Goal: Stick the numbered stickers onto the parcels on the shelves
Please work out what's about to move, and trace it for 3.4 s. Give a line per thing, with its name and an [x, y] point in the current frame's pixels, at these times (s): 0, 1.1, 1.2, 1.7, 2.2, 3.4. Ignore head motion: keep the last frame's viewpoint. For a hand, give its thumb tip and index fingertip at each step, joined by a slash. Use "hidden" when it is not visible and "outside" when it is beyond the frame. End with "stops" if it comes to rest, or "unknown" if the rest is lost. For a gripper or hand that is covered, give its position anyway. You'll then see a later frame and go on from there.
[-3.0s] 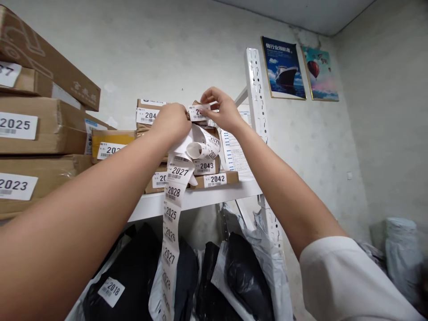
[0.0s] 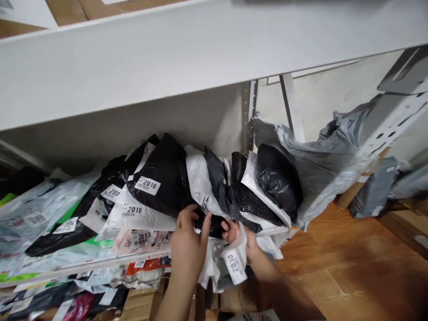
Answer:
long strip of numbered stickers: [229, 260] hidden hidden [210, 241] [199, 244] [222, 242]
left hand: [214, 213]/[204, 203] [189, 215]/[190, 198] [190, 214]/[191, 198] [201, 212]/[200, 202] [199, 206]/[196, 207] [216, 208]/[213, 206]

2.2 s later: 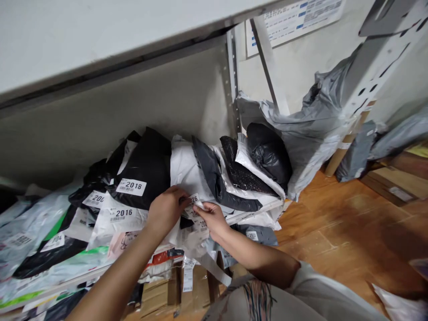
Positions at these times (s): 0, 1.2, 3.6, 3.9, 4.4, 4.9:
long strip of numbered stickers: [195, 235] [218, 228] [268, 224] [278, 202] [260, 200] [270, 189]
flat white mailer bag: [253, 167] [253, 167] [253, 167] [253, 167] [253, 167] [252, 150]
left hand: [191, 198]/[188, 200] [207, 196]/[205, 195] [236, 185]/[232, 174] [247, 173]/[250, 170] [252, 172]/[247, 175] [256, 158]/[244, 144]
right hand: [193, 206]/[198, 212] [219, 206]/[226, 221] [258, 204]/[262, 209] [273, 192]/[267, 191] [259, 179]/[257, 185] [276, 185]/[273, 188]

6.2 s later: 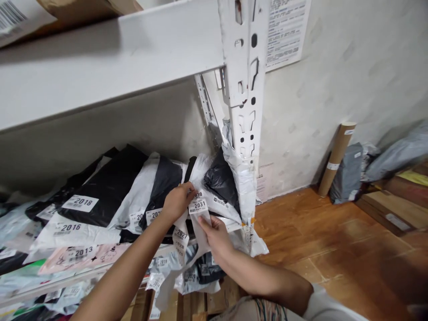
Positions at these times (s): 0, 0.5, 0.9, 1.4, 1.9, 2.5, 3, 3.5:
long strip of numbered stickers: [199, 219] [203, 233] [222, 229] [216, 222] [217, 224] [210, 226] [202, 224] [204, 206]
bulky black mailer bag: [222, 180] [222, 180] [223, 181] [208, 185] [209, 183] [213, 179] [213, 174] [213, 174]
left hand: [197, 191]/[194, 194] [198, 190]/[196, 190] [214, 176]/[206, 173] [187, 209]/[186, 210] [188, 206]/[187, 207] [195, 201]/[201, 196] [201, 191]/[203, 191] [206, 182]/[204, 184]
right hand: [200, 216]/[199, 218] [198, 218]/[200, 224] [220, 211]/[217, 208] [217, 211]/[215, 211] [218, 214]/[216, 213] [213, 207]/[208, 214] [207, 197]/[205, 207] [211, 184]/[208, 194]

